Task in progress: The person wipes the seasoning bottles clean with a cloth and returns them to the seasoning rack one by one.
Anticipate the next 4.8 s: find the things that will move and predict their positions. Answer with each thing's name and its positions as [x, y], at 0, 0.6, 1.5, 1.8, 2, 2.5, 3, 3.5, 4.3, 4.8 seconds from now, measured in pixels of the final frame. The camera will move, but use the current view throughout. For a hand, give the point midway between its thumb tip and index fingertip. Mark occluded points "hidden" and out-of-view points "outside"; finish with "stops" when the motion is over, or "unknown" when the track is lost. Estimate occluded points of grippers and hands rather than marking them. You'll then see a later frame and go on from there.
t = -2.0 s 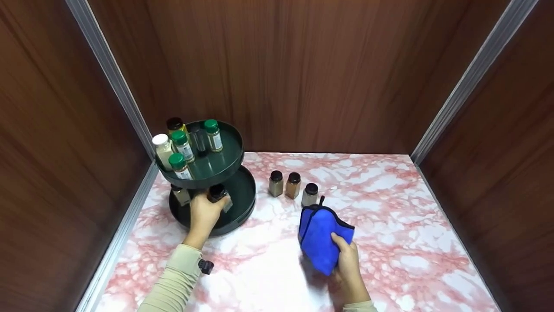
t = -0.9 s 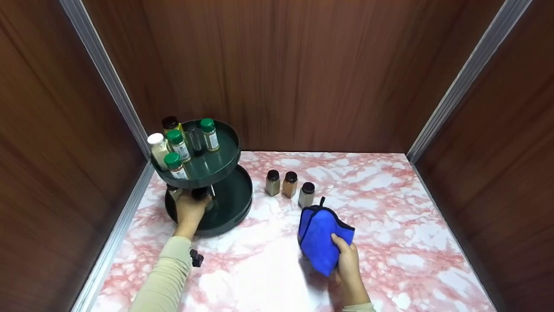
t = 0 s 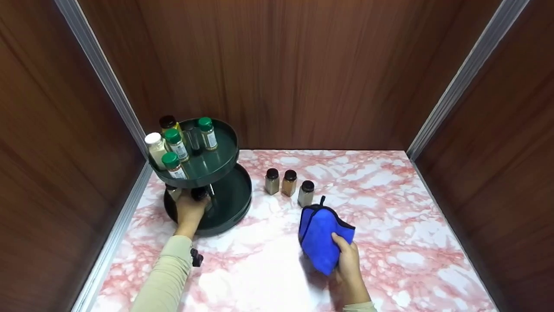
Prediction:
left hand: [206, 190] [205, 187] [232, 179] [244, 174] [252, 173] [268, 173] [275, 176] [278, 178] [275, 175] [282, 186]

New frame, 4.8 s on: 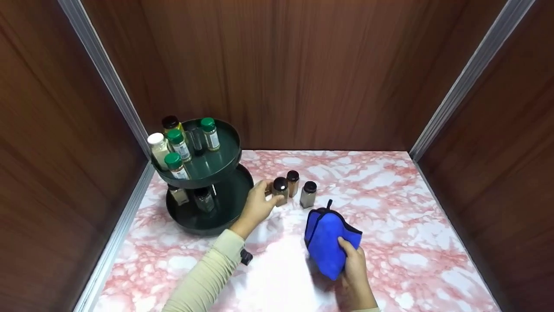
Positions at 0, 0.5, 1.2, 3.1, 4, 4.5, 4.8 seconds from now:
blue cloth with black trim: [331, 240] [332, 239] [330, 239] [288, 222] [293, 225] [286, 219] [291, 226]
black-capped bottle of gray-green seasoning: [280, 191] [286, 216] [290, 228] hidden hidden hidden hidden
left hand: [284, 187] [291, 213] [294, 226] unknown
right hand: [342, 233] [342, 231] [340, 231] [290, 231] [301, 229] [288, 224] [297, 232]

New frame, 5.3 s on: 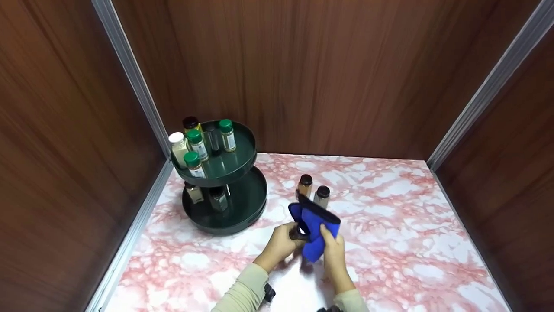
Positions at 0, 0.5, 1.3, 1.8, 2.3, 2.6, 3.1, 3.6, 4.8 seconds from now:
blue cloth with black trim: [314, 225] [318, 235] [323, 232] [318, 235] [316, 226] [320, 237] [327, 236] [329, 236] [316, 233]
right hand: [324, 222] [325, 226] [329, 224] [326, 228] [325, 221] [327, 229] [336, 231] [339, 231] [322, 226]

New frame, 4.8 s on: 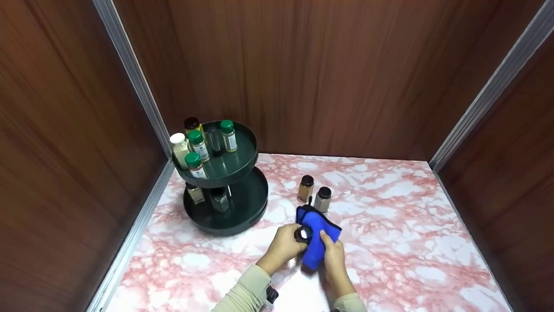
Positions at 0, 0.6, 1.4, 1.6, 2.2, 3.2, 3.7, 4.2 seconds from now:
blue cloth with black trim: [318, 234] [317, 233] [319, 237] [324, 230] [317, 234] [334, 233] [333, 232] [318, 226]
right hand: [324, 227] [324, 228] [326, 230] [331, 225] [323, 231] [344, 229] [342, 229] [327, 223]

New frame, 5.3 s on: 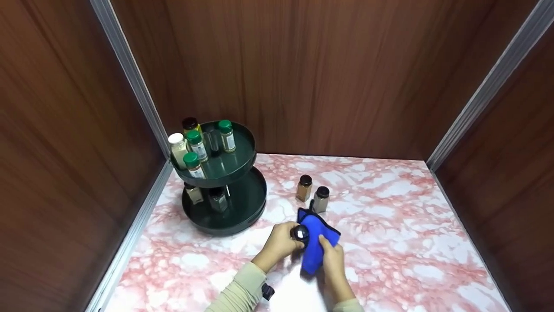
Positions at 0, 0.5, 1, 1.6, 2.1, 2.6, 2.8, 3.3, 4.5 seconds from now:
blue cloth with black trim: [317, 237] [313, 229] [318, 225] [316, 238] [324, 238] [330, 235] [331, 235] [331, 232] [320, 225]
right hand: [322, 232] [322, 226] [324, 222] [321, 235] [333, 235] [340, 234] [341, 234] [342, 231] [327, 224]

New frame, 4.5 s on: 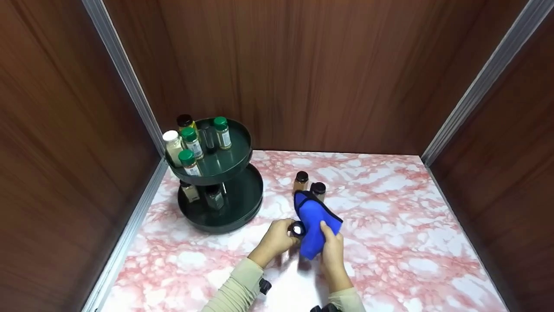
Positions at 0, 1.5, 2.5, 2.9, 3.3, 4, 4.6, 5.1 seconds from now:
blue cloth with black trim: [317, 221] [315, 220] [321, 227] [316, 228] [318, 229] [322, 233] stops
black-capped bottle of gray-green seasoning: [297, 231] [297, 231] [297, 229] [298, 228] [300, 227] [294, 219] [303, 223] [299, 218]
left hand: [302, 233] [303, 232] [305, 227] [305, 225] [304, 222] [298, 213] [307, 217] [303, 212]
right hand: [324, 219] [323, 219] [324, 228] [322, 225] [327, 223] [334, 226] [327, 226] [332, 223]

